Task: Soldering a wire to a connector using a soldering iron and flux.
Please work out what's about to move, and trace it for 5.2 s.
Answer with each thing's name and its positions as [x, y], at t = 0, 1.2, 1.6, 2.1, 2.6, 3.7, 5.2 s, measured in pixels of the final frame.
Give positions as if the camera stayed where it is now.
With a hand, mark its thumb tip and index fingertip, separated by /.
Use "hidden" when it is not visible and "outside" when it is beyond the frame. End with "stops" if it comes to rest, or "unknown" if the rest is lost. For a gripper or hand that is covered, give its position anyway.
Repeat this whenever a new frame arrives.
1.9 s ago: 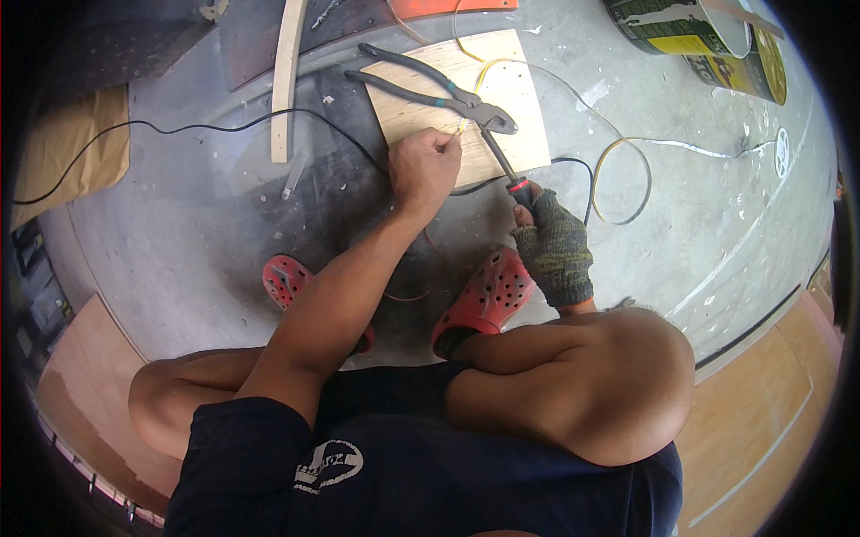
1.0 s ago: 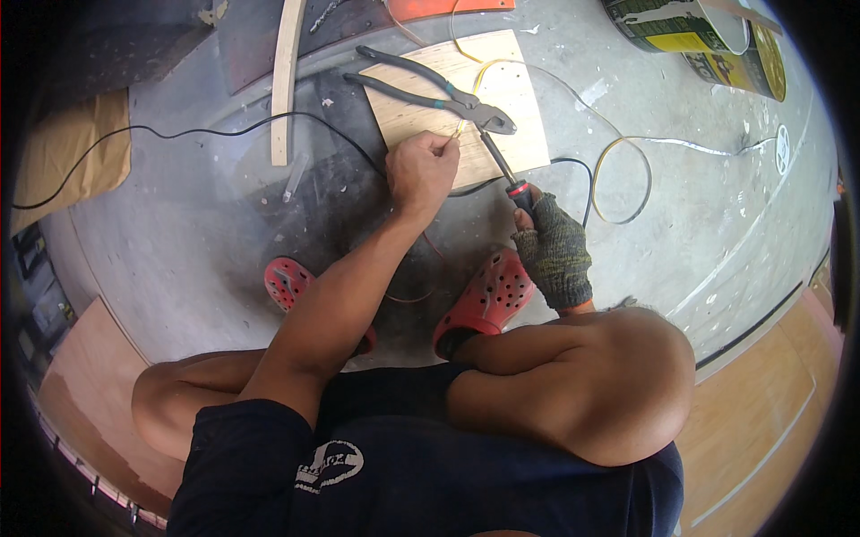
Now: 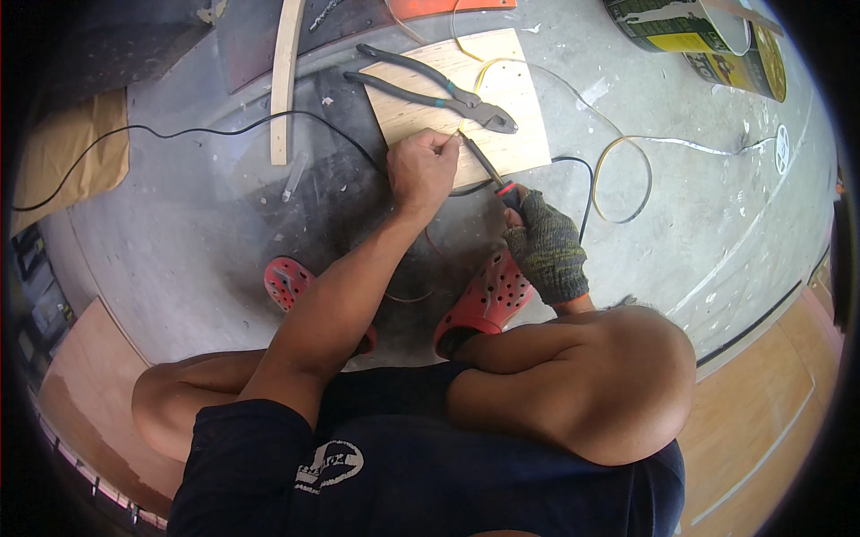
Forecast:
soldering iron with red and black handle: [505, 189] [520, 190] [515, 193] [528, 199] [521, 185] [512, 182] [528, 182]
right hand: [511, 214]/[515, 187] [525, 213]/[529, 189] [522, 215]/[525, 191] [544, 231]/[547, 203] [537, 217]/[538, 187] [527, 212]/[529, 185] [548, 216]/[545, 184]

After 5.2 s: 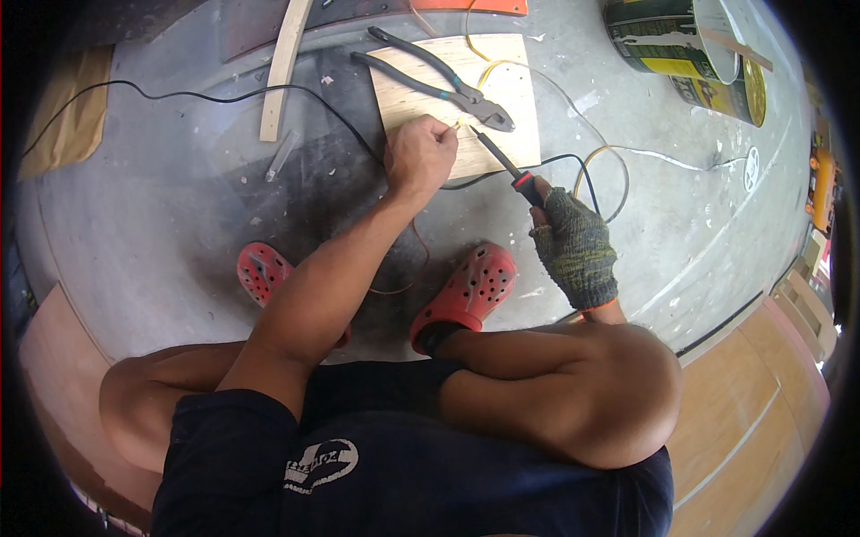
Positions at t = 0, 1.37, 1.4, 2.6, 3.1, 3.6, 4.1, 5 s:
soldering iron with red and black handle: [521, 179] [518, 139] [517, 140] [520, 138] [520, 134] [630, 165] [665, 310] [668, 261]
thin red and clear wire: [426, 248] [417, 255] [418, 254] [418, 253] [418, 252] [424, 257] [448, 260] [437, 261]
right hand: [538, 212]/[537, 182] [544, 169]/[533, 140] [544, 168]/[533, 140] [548, 171]/[539, 140] [549, 166]/[539, 137] [635, 202]/[639, 185] [503, 419]/[506, 376] [526, 428]/[504, 419]

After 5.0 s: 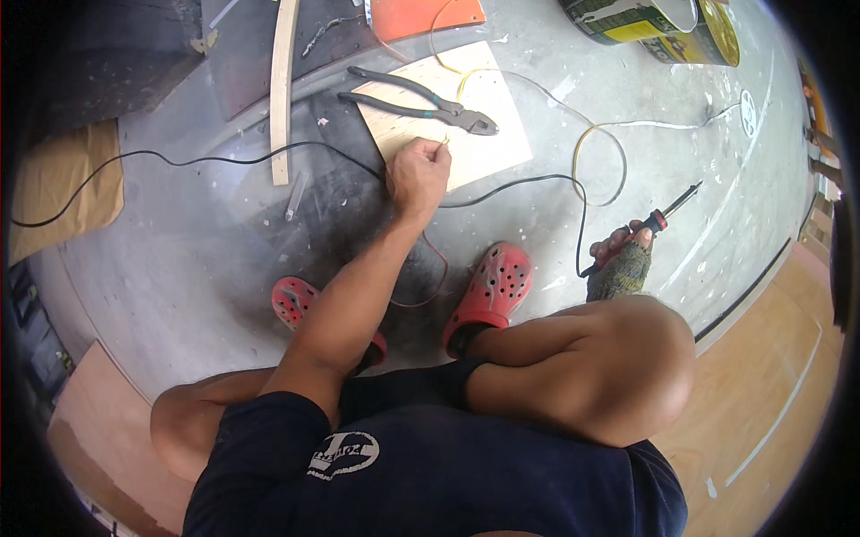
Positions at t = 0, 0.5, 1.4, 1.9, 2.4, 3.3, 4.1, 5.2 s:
soldering iron with red and black handle: [656, 220] [658, 221] [656, 220] [731, 319] [691, 283] [563, 198] [466, 160] [466, 158]
large pliers with black and teal handles: [430, 106] [430, 106] [430, 106] [442, 109] [365, 51] [273, 32] stops
yellow and white LED strip: [594, 126] [594, 126] [594, 126] [594, 126] [594, 126] [594, 126] [586, 100] [693, 67]
thin red and clear wire: [445, 264] [447, 268] [447, 267] [444, 265] [444, 265] [429, 242] [667, 163] outside
left hand: [443, 149]/[437, 153] [444, 150]/[436, 156] [441, 162]/[434, 167] [406, 110]/[430, 84] [350, 88]/[334, 54] [439, 152]/[421, 156] [569, 154]/[542, 152] [351, 35]/outside
right hand: [546, 405]/[523, 399] [574, 320]/[557, 304] [551, 387]/[521, 385] [556, 413]/[533, 411] [560, 402]/[536, 395] [538, 418]/[514, 400] [475, 187]/[484, 170] [745, 74]/[708, 56]

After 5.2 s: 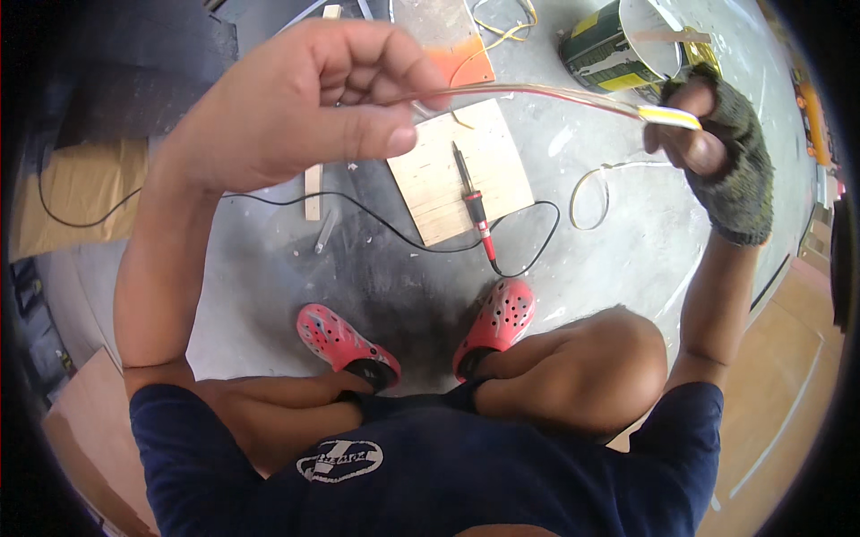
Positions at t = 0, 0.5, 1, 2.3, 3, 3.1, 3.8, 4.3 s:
yellow and white LED strip: [668, 118] [742, 194] hidden hidden hidden hidden hidden hidden
thin red and clear wire: [517, 89] [701, 64] hidden hidden hidden hidden hidden hidden
left hand: [419, 145]/[430, 105] [244, 288]/[183, 149] unknown
right hand: [684, 144]/[664, 126] [825, 212]/[808, 215] unknown

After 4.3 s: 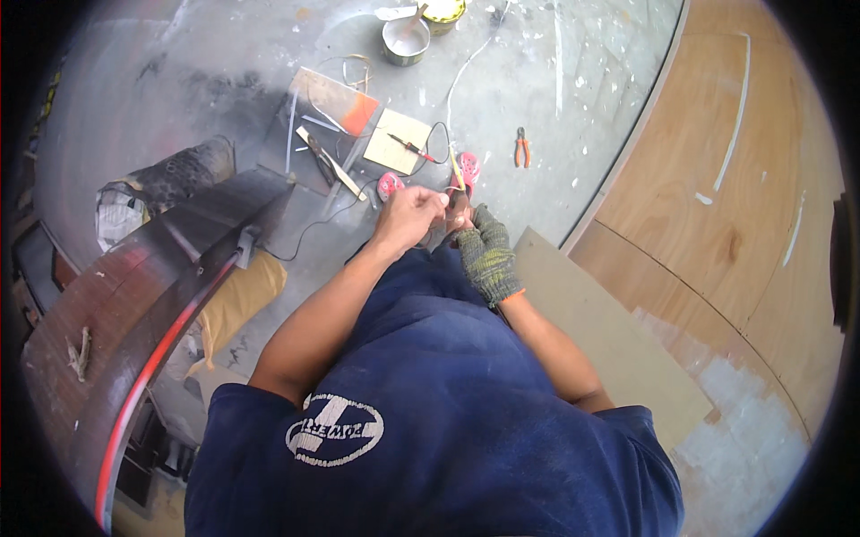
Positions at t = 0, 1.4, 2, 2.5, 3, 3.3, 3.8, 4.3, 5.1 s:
yellow and white LED strip: [456, 164] [479, 144] [469, 142] [465, 138] [468, 139] [466, 145] [472, 149] [473, 149] [446, 115]
thin red and clear wire: [451, 189] [478, 167] [467, 165] [469, 160] [456, 159] [470, 174] [467, 179] [467, 180] [486, 182]
orange-handled wire cutters: [521, 148] [520, 141] [504, 177] [484, 183] [496, 180] [493, 186] [489, 187] [489, 189] [492, 163]
left hand: [439, 199]/[437, 203] [484, 181]/[481, 180] [472, 179]/[468, 176] [471, 174]/[469, 170] [468, 173]/[468, 172] [466, 176]/[466, 175] [467, 180]/[465, 180] [468, 181]/[465, 182] [482, 185]/[483, 181]
right hand: [457, 216]/[457, 222] [510, 156]/[525, 151] [507, 194]/[503, 191] [493, 207]/[483, 194] [497, 206]/[496, 202] [508, 206]/[498, 193] [504, 206]/[495, 193] [505, 206]/[501, 203] [487, 186]/[488, 185]

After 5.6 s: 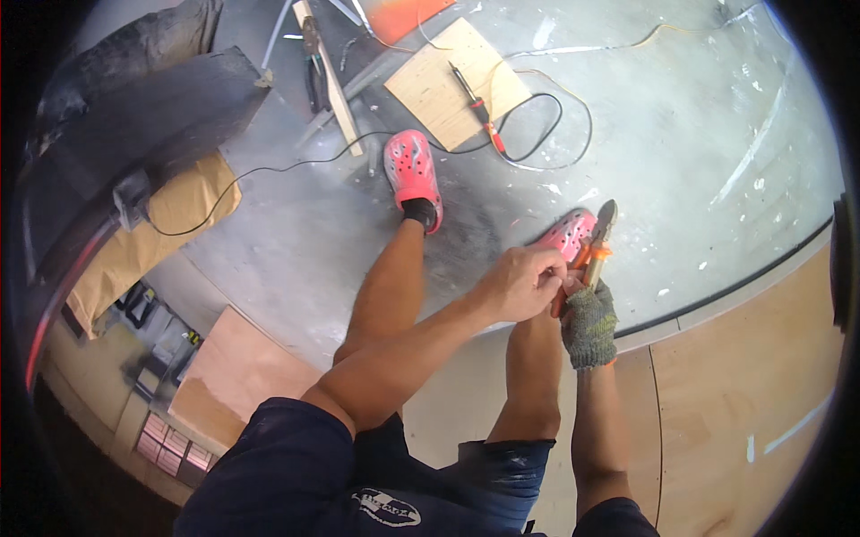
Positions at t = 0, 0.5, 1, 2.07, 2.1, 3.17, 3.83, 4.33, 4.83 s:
thin red and clear wire: [563, 274] [574, 284] [678, 271] hidden hidden hidden hidden hidden hidden
orange-handled wire cutters: [597, 248] [611, 260] [731, 291] hidden hidden hidden hidden hidden hidden
left hand: [558, 277]/[557, 274] [568, 288]/[568, 280] [410, 258]/[414, 249] unknown
right hand: [568, 277]/[561, 280] [587, 282]/[579, 272] [718, 294]/[710, 284] unknown

